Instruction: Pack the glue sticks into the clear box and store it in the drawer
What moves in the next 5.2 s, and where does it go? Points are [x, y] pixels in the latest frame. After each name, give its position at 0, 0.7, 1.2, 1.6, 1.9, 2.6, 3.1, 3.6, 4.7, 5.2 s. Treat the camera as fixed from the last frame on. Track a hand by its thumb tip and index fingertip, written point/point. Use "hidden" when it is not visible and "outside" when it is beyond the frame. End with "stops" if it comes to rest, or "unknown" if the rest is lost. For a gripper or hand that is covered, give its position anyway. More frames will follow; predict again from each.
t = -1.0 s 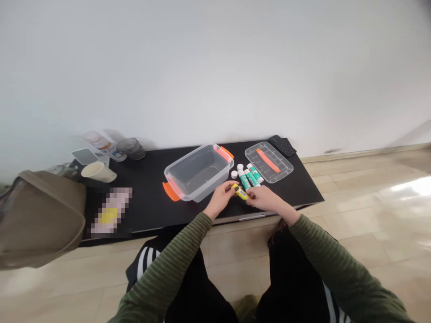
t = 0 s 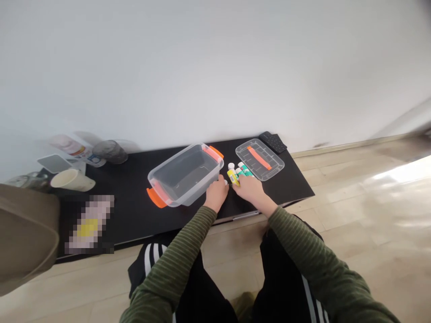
yellow glue stick: [234, 178] [230, 189] stops
green and white glue stick: [246, 171] [246, 171] [238, 178] [237, 179] [229, 188] [235, 190] [236, 189] [239, 185] [244, 186] [244, 186]
white glue stick cap: [226, 182] [220, 190] [217, 188] [217, 187] [218, 183] [221, 184] [223, 185] [230, 178] [238, 175] [238, 175]
left hand: [227, 186]/[223, 182] [221, 193]/[217, 190] [221, 191]/[219, 191] [224, 189]/[219, 190] [217, 182]/[221, 185] [224, 185]/[225, 185] [226, 185]/[228, 183] [232, 180]/[232, 173] [232, 170]/[239, 168] [235, 169]/[241, 162]
right hand: [234, 185]/[239, 183] [237, 180]/[240, 178] [242, 182]/[246, 182] [244, 183]/[248, 181] [239, 190]/[240, 188] [241, 191]/[236, 185] [241, 192]/[237, 186] [243, 190]/[242, 188] [249, 176]/[252, 172] [247, 176]/[247, 172]

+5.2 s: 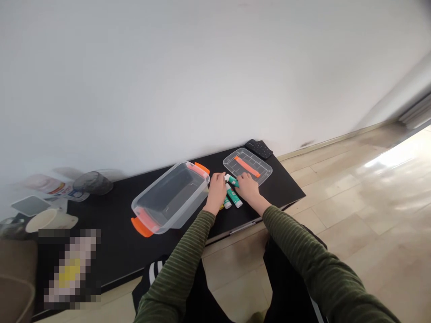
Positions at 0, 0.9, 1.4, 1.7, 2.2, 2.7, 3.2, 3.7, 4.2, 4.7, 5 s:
clear plastic box with orange latches: [171, 196] [171, 196] [171, 196] [171, 196] [171, 196] [176, 195] [181, 203] [184, 200] stops
green and white glue stick: [232, 180] [235, 182] [237, 184] [236, 186] [229, 194] [223, 185] [177, 201] [166, 228] [172, 228] stops
white glue stick cap: hidden [223, 178] [226, 183] [226, 184] [224, 186] [219, 172] [171, 190] [169, 207] [166, 222] stops
left hand: [223, 182]/[228, 174] [220, 175]/[224, 176] [224, 179]/[227, 178] [222, 180]/[226, 178] [223, 184]/[223, 176] [146, 201]/[136, 191] [151, 218]/[150, 212] [152, 219]/[153, 212] stops
right hand: [237, 187]/[237, 182] [243, 189]/[239, 183] [243, 190]/[237, 184] [241, 192]/[236, 186] [230, 202]/[227, 199] [222, 190]/[219, 185] [182, 210]/[184, 200] [177, 229]/[176, 223] [171, 210]/[171, 209] [235, 192]/[235, 189] [235, 193]/[238, 191]

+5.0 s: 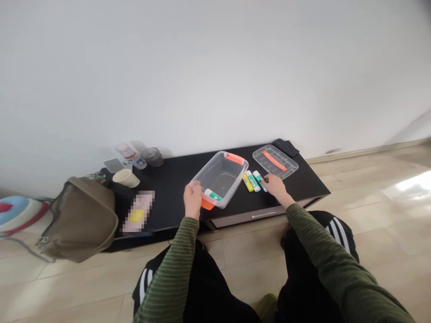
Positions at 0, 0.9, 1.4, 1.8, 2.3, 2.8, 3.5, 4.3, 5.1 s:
clear plastic box with orange latches: [220, 179] [220, 179] [222, 180] [221, 179] [221, 180] [222, 180] [221, 180] [224, 180] [233, 179]
yellow glue stick: [248, 183] [248, 183] [248, 183] [248, 183] [248, 183] [248, 183] [248, 183] [248, 183] [262, 150]
green and white glue stick: [253, 181] [253, 181] [253, 181] [253, 181] [254, 181] [258, 169] [221, 187] [231, 175] [241, 176]
green and white glue stick: [260, 180] [224, 169] [218, 192] [216, 193] [217, 193] [218, 193] [217, 193] [219, 191] [227, 189]
white glue stick cap: [256, 174] [216, 165] [212, 189] [210, 189] [210, 189] [211, 189] [210, 189] [213, 187] [222, 185]
white glue stick cap: [208, 192] [207, 192] [206, 194] [206, 193] [207, 193] [207, 193] [206, 193] [209, 192] [217, 189]
left hand: [199, 187]/[199, 182] [201, 185]/[199, 183] [200, 186]/[199, 183] [200, 186]/[199, 183] [201, 185]/[199, 183] [201, 185]/[199, 183] [201, 186]/[200, 183] [202, 185]/[201, 182] [212, 179]/[211, 178]
right hand: [262, 181]/[264, 180] [230, 175]/[229, 170] [221, 196]/[221, 190] [215, 187]/[215, 185] [255, 177]/[256, 174] [258, 173]/[259, 172] [225, 189]/[226, 188] [252, 178]/[256, 178] [260, 161]/[260, 158]

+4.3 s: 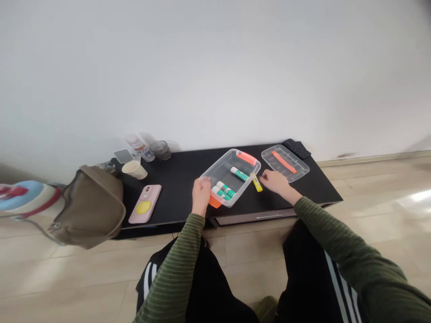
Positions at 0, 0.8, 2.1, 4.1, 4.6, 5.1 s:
clear plastic box with orange latches: [231, 178] [241, 178] [255, 179] [257, 181] stops
clear lid with orange handle: [285, 162] [285, 162] [285, 162] [255, 176] stops
yellow glue stick: [257, 183] [275, 150] [260, 179] [262, 182] stops
green and white glue stick: [239, 174] [250, 175] [267, 178] [268, 182] stops
green and white glue stick: [226, 189] [234, 189] [245, 187] stops
green and white glue stick: [221, 193] [229, 193] [239, 189] stops
white glue stick cap: [220, 185] [229, 183] [242, 179] hidden hidden hidden
white glue stick cap: [215, 189] [224, 187] [236, 181] hidden hidden hidden
left hand: [209, 182]/[208, 178] [220, 177]/[218, 175] [232, 178]/[224, 175] [232, 175]/[227, 169] [230, 176]/[216, 166] [236, 176]/[234, 176]
right hand: [260, 178]/[264, 179] [271, 161]/[271, 158] [288, 175]/[290, 175] [273, 151]/[272, 158] [273, 152]/[272, 162] [273, 165]/[273, 170]

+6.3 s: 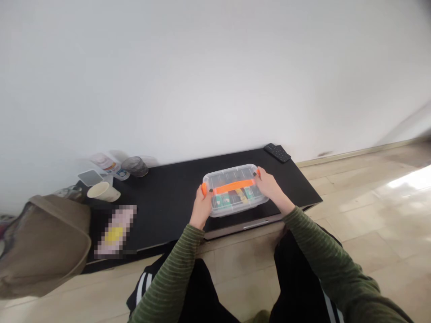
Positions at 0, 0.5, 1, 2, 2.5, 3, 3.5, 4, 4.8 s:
clear plastic box with orange latches: [235, 194] [232, 197] [235, 200] [249, 267] [244, 296] [241, 274] [236, 281] stops
clear lid with orange handle: [234, 187] [231, 190] [234, 192] [248, 257] [242, 289] [240, 268] [236, 278] stops
yellow glue stick: [241, 195] [239, 196] [240, 197] [248, 229] [252, 263] [243, 253] hidden hidden hidden
green and white glue stick: [249, 192] [247, 194] [248, 196] [258, 234] [258, 260] [254, 249] hidden hidden hidden
green and white glue stick: [226, 199] [224, 201] [226, 202] [230, 236] [229, 270] [238, 259] hidden hidden hidden
green and white glue stick: [218, 201] [217, 203] [217, 204] [222, 236] [227, 251] [230, 262] hidden hidden hidden
white drawer: [255, 225] [255, 225] [256, 226] [271, 288] [271, 288] [271, 288] [271, 288] [269, 284] [258, 236]
right hand: [255, 174]/[254, 170] [275, 208]/[269, 212] [251, 224]/[256, 227] [291, 234]/[277, 225] [264, 245]/[262, 235] [259, 242]/[258, 229] [266, 268]/[270, 281] [259, 276]/[264, 289] [250, 239]/[247, 237]

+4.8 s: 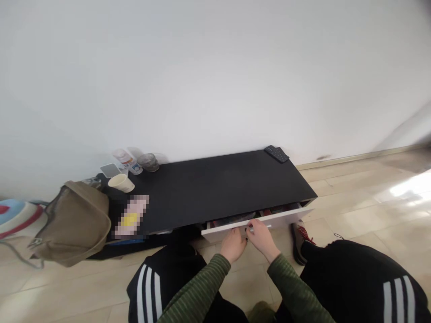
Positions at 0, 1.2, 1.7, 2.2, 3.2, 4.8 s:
clear plastic box with orange latches: [238, 226] [238, 226] [238, 226] [238, 226] [238, 226] [253, 218]
clear lid with orange handle: [237, 218] [237, 218] [237, 218] [237, 218] [237, 218] [250, 210]
white drawer: [257, 225] [251, 217] [251, 217] [255, 227] [261, 242] [255, 243]
left hand: [244, 240]/[241, 233] [222, 213]/[221, 187] [230, 203]/[229, 205] [233, 209]/[225, 216] [242, 231]/[231, 239] [255, 250]/[259, 254]
right hand: [250, 230]/[247, 228] [264, 208]/[262, 183] [256, 223]/[255, 221] unknown

